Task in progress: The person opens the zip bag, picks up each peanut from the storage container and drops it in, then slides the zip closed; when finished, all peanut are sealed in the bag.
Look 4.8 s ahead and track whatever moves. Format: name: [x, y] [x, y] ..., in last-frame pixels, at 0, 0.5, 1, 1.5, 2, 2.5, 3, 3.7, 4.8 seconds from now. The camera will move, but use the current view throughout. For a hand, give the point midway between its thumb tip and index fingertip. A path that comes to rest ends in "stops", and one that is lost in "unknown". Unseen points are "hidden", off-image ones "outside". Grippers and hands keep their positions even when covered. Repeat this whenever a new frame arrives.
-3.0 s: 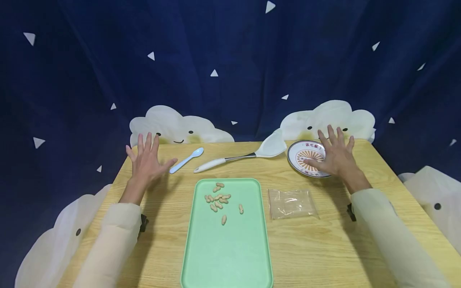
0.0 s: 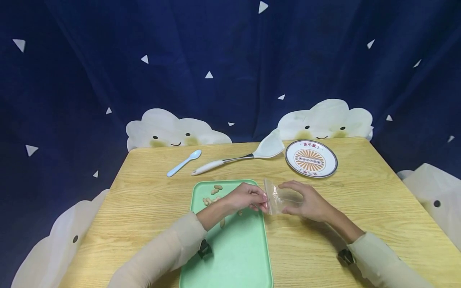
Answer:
clear plastic zip bag: [284, 198] [284, 198] [284, 202] [284, 207] [284, 205] [286, 209] [287, 207] [290, 209] [278, 200]

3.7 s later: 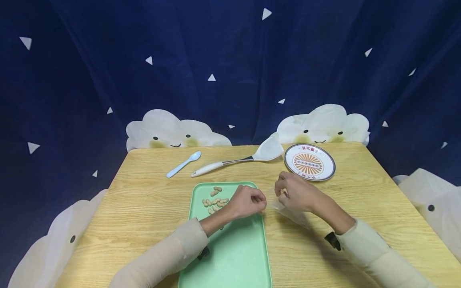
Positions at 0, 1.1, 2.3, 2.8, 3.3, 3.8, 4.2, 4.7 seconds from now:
clear plastic zip bag: [290, 210] [278, 202] [278, 199] stops
peanut in shell: [218, 189] [218, 189] [218, 189] [218, 189] [220, 189] [222, 189] [225, 185] [253, 189]
left hand: [266, 203] [264, 202] [234, 184] [218, 186] [220, 188] [222, 190] [226, 185] [253, 188]
right hand: [284, 196] [277, 208] [271, 196] stops

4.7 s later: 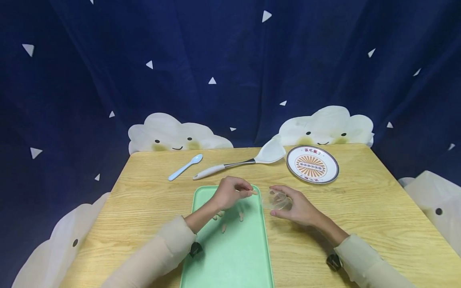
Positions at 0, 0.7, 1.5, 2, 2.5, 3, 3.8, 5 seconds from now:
peanut in shell: [216, 197] [216, 197] [217, 198] [218, 199] [221, 192] [246, 190] [270, 197] hidden
left hand: [254, 191] [265, 195] [225, 192] [219, 198] [224, 192] [247, 189] [269, 196] [213, 199]

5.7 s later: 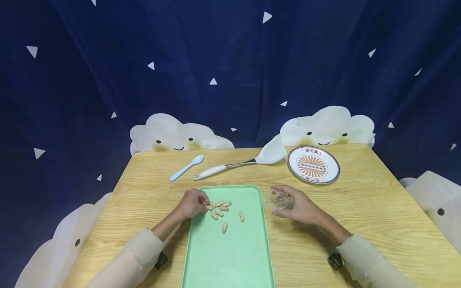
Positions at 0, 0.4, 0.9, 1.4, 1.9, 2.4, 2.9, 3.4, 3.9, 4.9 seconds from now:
peanut in shell: [209, 207] [211, 208] [217, 201] [245, 191] [272, 197] hidden hidden hidden hidden hidden
peanut in shell: [212, 205] [212, 205] [212, 205] [212, 205] [212, 205] [212, 205] [212, 205] [212, 205] [214, 205] [242, 186]
left hand: [210, 208] [211, 208] [218, 201] [246, 190] [271, 198] [261, 193] [230, 191] [215, 202] [216, 206] [246, 186]

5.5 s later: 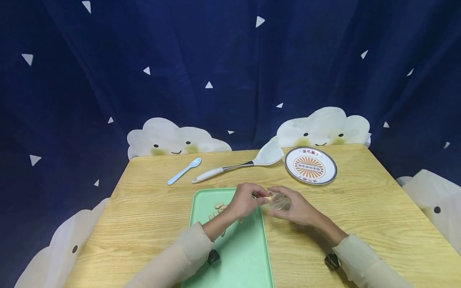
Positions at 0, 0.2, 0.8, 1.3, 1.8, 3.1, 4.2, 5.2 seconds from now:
peanut in shell: [218, 206] [218, 206] hidden hidden [219, 206] [247, 193] hidden hidden
left hand: [271, 198] [272, 198] [241, 192] [222, 200] [220, 206] [248, 192] [246, 194] [228, 205]

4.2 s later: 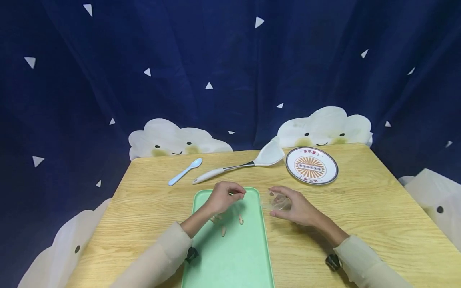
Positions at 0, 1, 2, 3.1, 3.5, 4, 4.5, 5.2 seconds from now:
peanut in shell: hidden [226, 207] [226, 205] [271, 197] hidden hidden hidden hidden
left hand: [247, 194] [228, 205] [229, 203] [272, 196] [264, 194] [237, 196] [226, 208] [227, 212]

